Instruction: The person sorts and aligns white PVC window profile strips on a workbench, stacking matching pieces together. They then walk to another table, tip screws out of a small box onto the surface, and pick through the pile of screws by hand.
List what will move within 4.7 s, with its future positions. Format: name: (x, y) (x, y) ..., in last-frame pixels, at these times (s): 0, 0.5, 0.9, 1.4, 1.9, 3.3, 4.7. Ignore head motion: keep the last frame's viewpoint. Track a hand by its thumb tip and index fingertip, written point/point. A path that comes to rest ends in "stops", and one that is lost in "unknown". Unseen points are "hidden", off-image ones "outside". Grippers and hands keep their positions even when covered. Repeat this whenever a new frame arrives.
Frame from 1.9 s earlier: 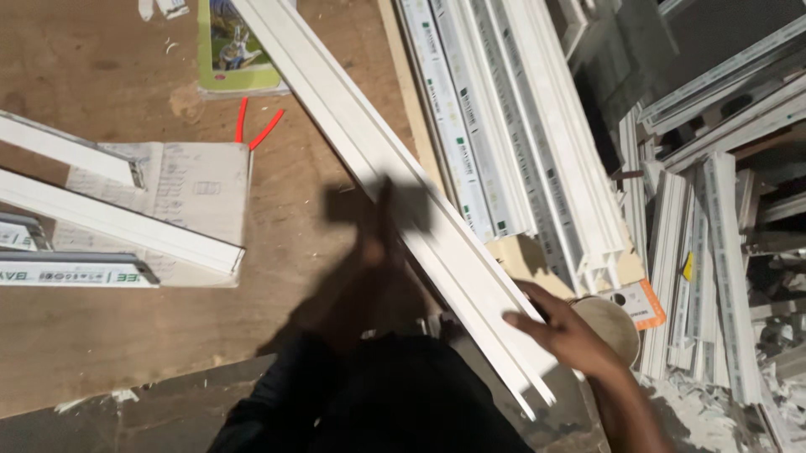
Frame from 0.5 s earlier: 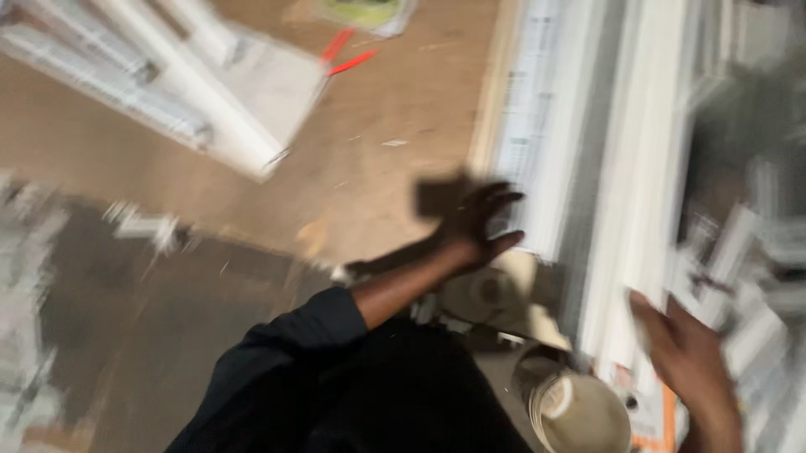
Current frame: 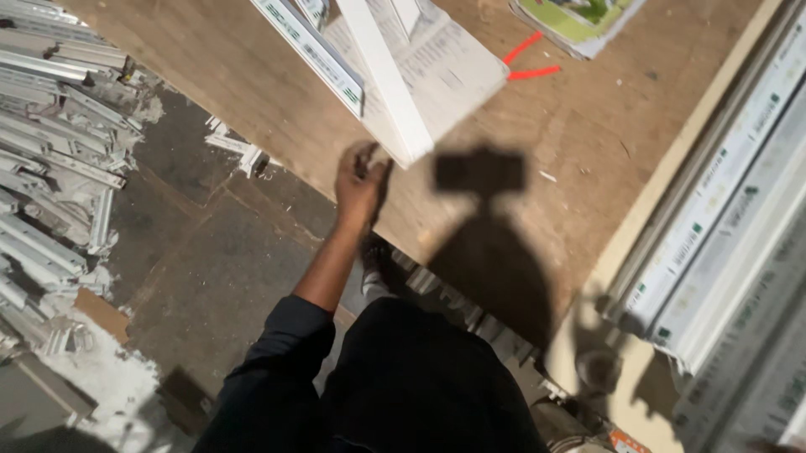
long PVC strip with green lettering: (309, 50) (309, 50) (275, 38) (244, 46) (248, 69) (299, 113) (743, 188)
short PVC strip with green lettering: (312, 10) outside outside (259, 7) (263, 8) (302, 41) (803, 184)
left hand: (384, 165)/(372, 143) (340, 12)/outside (350, 13)/outside (310, 145)/(260, 108) (290, 146)/(268, 137) (289, 97)/(315, 101) (657, 216)/(664, 185)
right hand: (667, 358)/(695, 332) (393, 161)/(400, 125) (358, 168)/(355, 145) (321, 137)/(347, 107) (325, 136)/(336, 104) (334, 217)/(337, 147) (715, 262)/(774, 262)

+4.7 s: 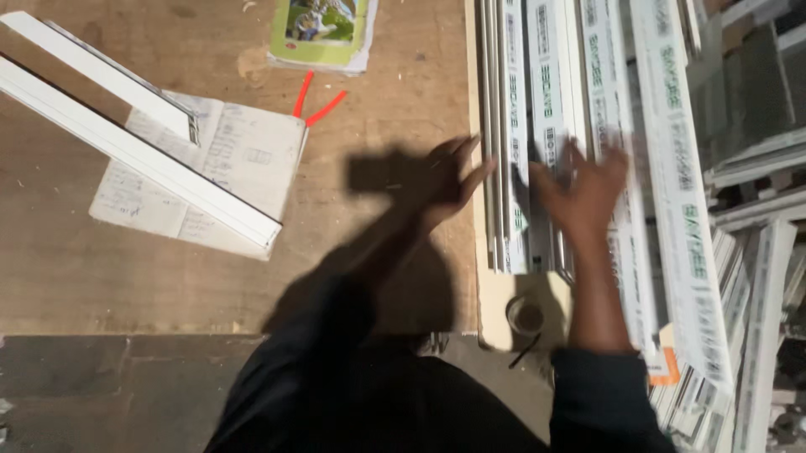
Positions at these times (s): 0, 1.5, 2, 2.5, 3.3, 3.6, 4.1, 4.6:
long white PVC strip: (126, 148) (126, 148) (32, 95) (158, 145) (612, 176) (613, 175) (594, 158) (613, 196)
left hand: (480, 167)/(469, 140) (267, 259)/(258, 245) (208, 257)/(201, 238) (255, 218)/(265, 220) (429, 269)/(430, 242) (373, 271)/(371, 249) (280, 169)/(280, 161) (200, 107)/(173, 104)
right hand: (542, 174)/(576, 150) (318, 283)/(308, 257) (267, 239)/(249, 174) (363, 318)/(384, 283) (596, 323)/(615, 294) (591, 304)/(612, 274) (602, 313)/(625, 304) (437, 356)/(456, 339)

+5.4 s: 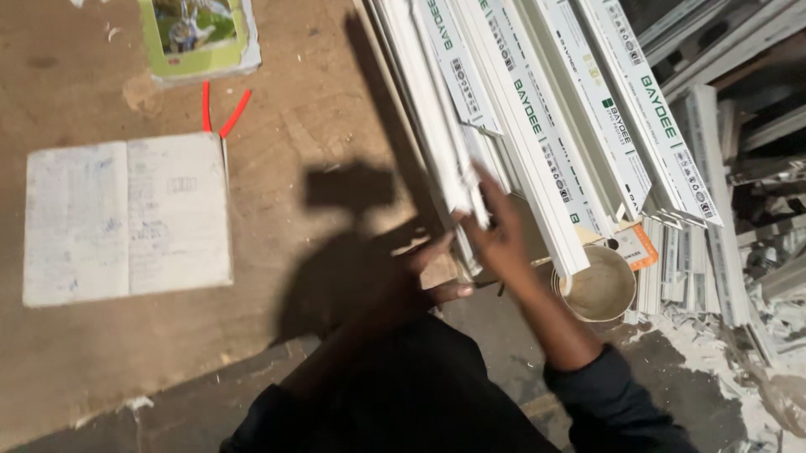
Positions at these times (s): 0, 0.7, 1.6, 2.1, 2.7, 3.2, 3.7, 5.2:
blue and cream tape measure: (492, 242) (492, 242) (457, 260) (357, 376) outside outside outside hidden
left hand: (457, 293)/(450, 235) (372, 322)/(357, 295) (405, 318)/(390, 299) (343, 365)/(346, 352) outside outside outside outside
right hand: (451, 213)/(473, 159) (493, 156)/(495, 126) (452, 272)/(450, 243) (364, 397)/(335, 358) outside outside outside outside

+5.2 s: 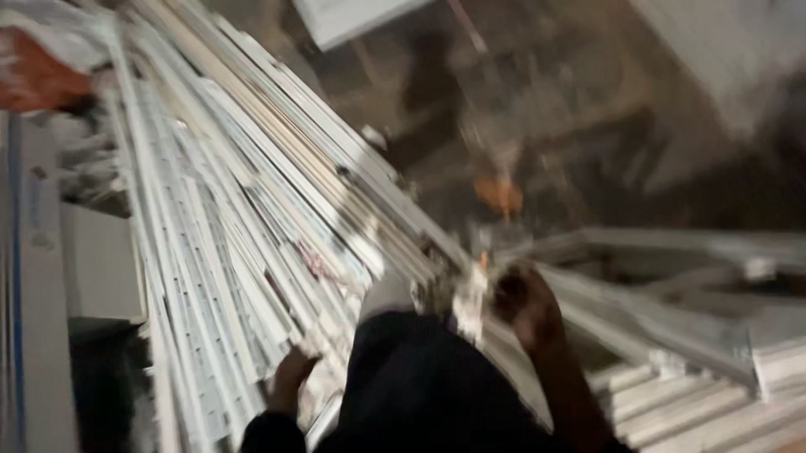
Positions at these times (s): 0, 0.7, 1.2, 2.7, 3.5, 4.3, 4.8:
blue and cream tape measure: hidden hidden (607, 52) hidden outside hidden hidden
left hand: (331, 349)/(327, 346) (463, 180)/(444, 180) (624, 61)/(624, 60) outside outside outside outside
right hand: (526, 272)/(513, 280) (591, 248)/(586, 241) (666, 197)/(649, 201) outside outside outside outside

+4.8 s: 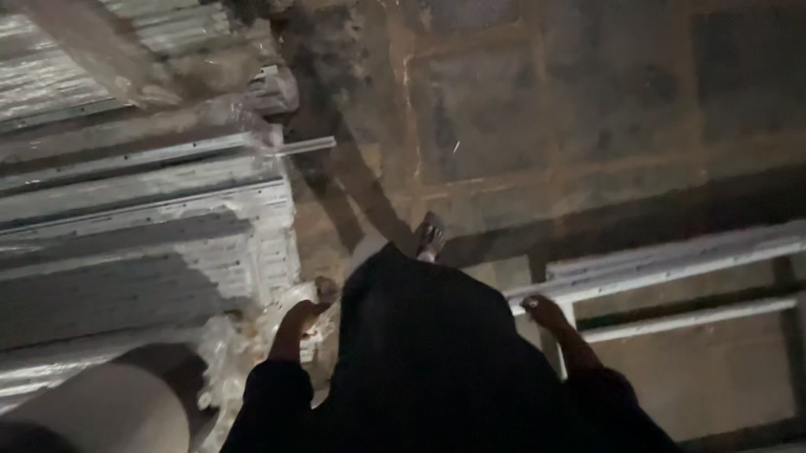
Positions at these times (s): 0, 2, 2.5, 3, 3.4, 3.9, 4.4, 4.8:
left hand: (338, 294)/(326, 309) outside outside outside outside outside outside outside
right hand: (511, 299)/(517, 298) outside outside outside outside outside outside outside

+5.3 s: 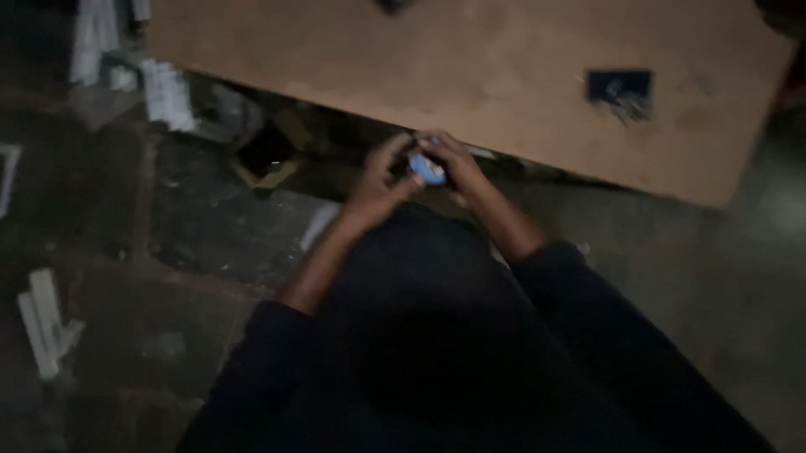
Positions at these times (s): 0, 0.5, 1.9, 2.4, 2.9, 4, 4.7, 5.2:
blue and cream tape measure: (427, 169) (581, 52) outside stops
small cardboard screw box: (393, 5) (393, 5) (395, 12) (407, 52) (409, 46) (456, 15) outside outside
pile of silver screws: hidden outside (412, 19) (431, 69) (442, 76) (448, 48) stops
left hand: (417, 182)/(402, 141) (394, 38)/(375, 32) (386, 49)/(369, 6) (405, 75)/(385, 20) (406, 72)/(389, 15) (439, 33)/outside outside outside
right hand: (425, 139)/(416, 134) (576, 64)/(597, 42) (481, 89)/(471, 86) (474, 66)/(453, 72) (489, 47)/(477, 47) (473, 130)/(473, 121) (469, 133)/(467, 126) (478, 122)/(479, 119)

